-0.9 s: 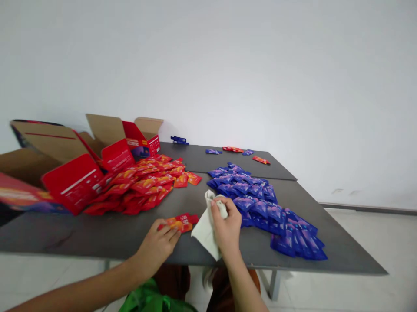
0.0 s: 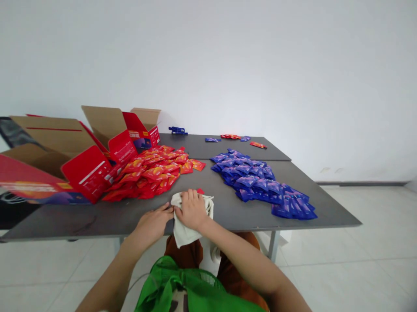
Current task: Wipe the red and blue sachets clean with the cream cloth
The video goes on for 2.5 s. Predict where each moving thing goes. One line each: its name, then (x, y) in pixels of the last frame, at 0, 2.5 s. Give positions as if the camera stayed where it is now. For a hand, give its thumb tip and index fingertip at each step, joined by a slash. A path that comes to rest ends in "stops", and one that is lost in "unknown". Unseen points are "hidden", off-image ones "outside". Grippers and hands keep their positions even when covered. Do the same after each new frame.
cream cloth: (189, 222) (206, 218)
left hand: (160, 220)/(178, 212) (196, 207)/(194, 209)
right hand: (177, 202)/(185, 194) (192, 201)/(194, 194)

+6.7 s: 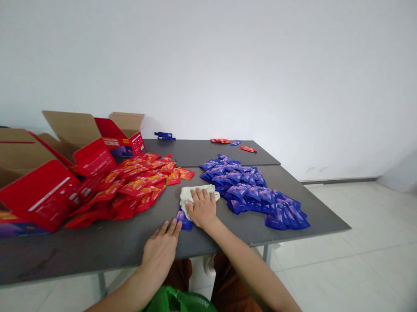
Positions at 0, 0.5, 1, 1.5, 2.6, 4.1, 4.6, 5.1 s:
cream cloth: (197, 198) (190, 216) (191, 219) (197, 218) (177, 219) (186, 215) (214, 221) (192, 242)
blue sachet: (184, 220) (191, 200) (190, 199) (183, 227) (177, 195) (177, 198) (179, 204) (207, 180)
left hand: (167, 239)/(181, 226) (171, 238)/(179, 234) (170, 243)/(183, 230) (183, 230)/(181, 212) (171, 220)/(174, 212) (172, 228)/(173, 226) (184, 206)/(166, 203) unknown
right hand: (188, 209)/(192, 196) (181, 231)/(182, 210) (189, 239)/(181, 220) (200, 209)/(195, 204) (171, 233)/(169, 220) (195, 229)/(178, 223) (216, 237)/(202, 226) (179, 246)/(185, 234)

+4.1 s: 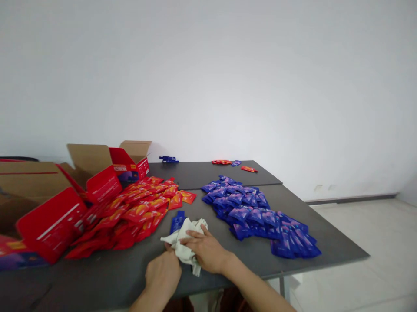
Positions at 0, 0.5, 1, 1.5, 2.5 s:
cream cloth: (186, 241) (214, 248) (191, 273) (195, 266) (203, 247)
blue sachet: (177, 223) (179, 229) (208, 202) (229, 181) hidden
left hand: (171, 257)/(172, 255) (184, 231)/(166, 229) unknown
right hand: (195, 258)/(178, 250) (217, 267)/(203, 253) (177, 279)/(184, 263) (180, 283)/(188, 262) (196, 249)/(214, 224)

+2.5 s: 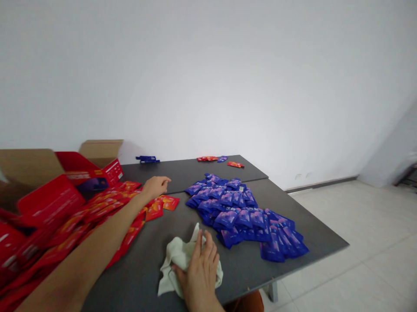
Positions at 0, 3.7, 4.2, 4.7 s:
cream cloth: (186, 263) hidden hidden (179, 255)
blue sachet: (149, 161) (166, 161) (179, 167) hidden
blue sachet: (147, 158) (164, 161) (178, 164) (173, 168)
left hand: (166, 183)/(170, 182) (159, 158)/(159, 161) (175, 162)/(178, 164) unknown

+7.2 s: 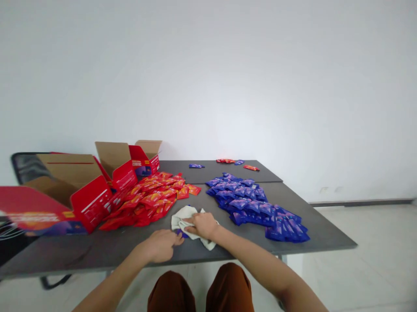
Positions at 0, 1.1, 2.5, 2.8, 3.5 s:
cream cloth: (189, 223) (192, 221) (186, 241) (207, 227) (208, 230)
blue sachet: (182, 234) (177, 228) (190, 221) (183, 198) (239, 185)
left hand: (174, 243)/(183, 243) (177, 224)/(182, 218) (175, 231)/(180, 231) (178, 198)/(181, 196) (238, 189)/(242, 182)
right hand: (187, 229)/(187, 220) (185, 221)/(186, 214) (183, 248)/(179, 237) (202, 231)/(202, 218) (206, 233)/(208, 218)

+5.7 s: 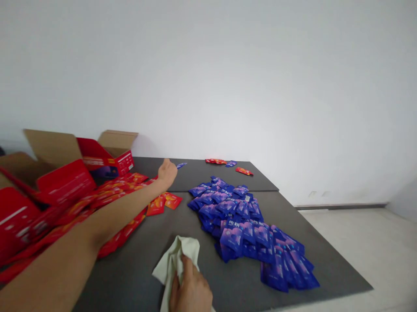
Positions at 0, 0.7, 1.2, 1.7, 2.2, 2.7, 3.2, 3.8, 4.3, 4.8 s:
cream cloth: (176, 267) (143, 283) (159, 245) (159, 249) (174, 282) (142, 270) (155, 252) (163, 254) (171, 255) (154, 273)
blue sachet: (180, 166) (171, 231) (151, 237) (126, 245) (143, 246) hidden hidden (154, 237) (147, 239) hidden
left hand: (173, 174)/(178, 176) (122, 275)/(138, 249) (125, 274)/(130, 278) (130, 268)/(138, 265) (119, 278)/(135, 254) (114, 275)/(123, 272) (105, 294)/(116, 284) (129, 263)/(151, 238) (142, 239)/(149, 232) (147, 254)/(149, 249)
right hand: (182, 276)/(183, 258) (137, 264)/(140, 248) (147, 244)/(155, 234) (144, 250)/(148, 236) (163, 282)/(164, 263) (124, 255)/(135, 250) (121, 252)/(138, 245) unknown

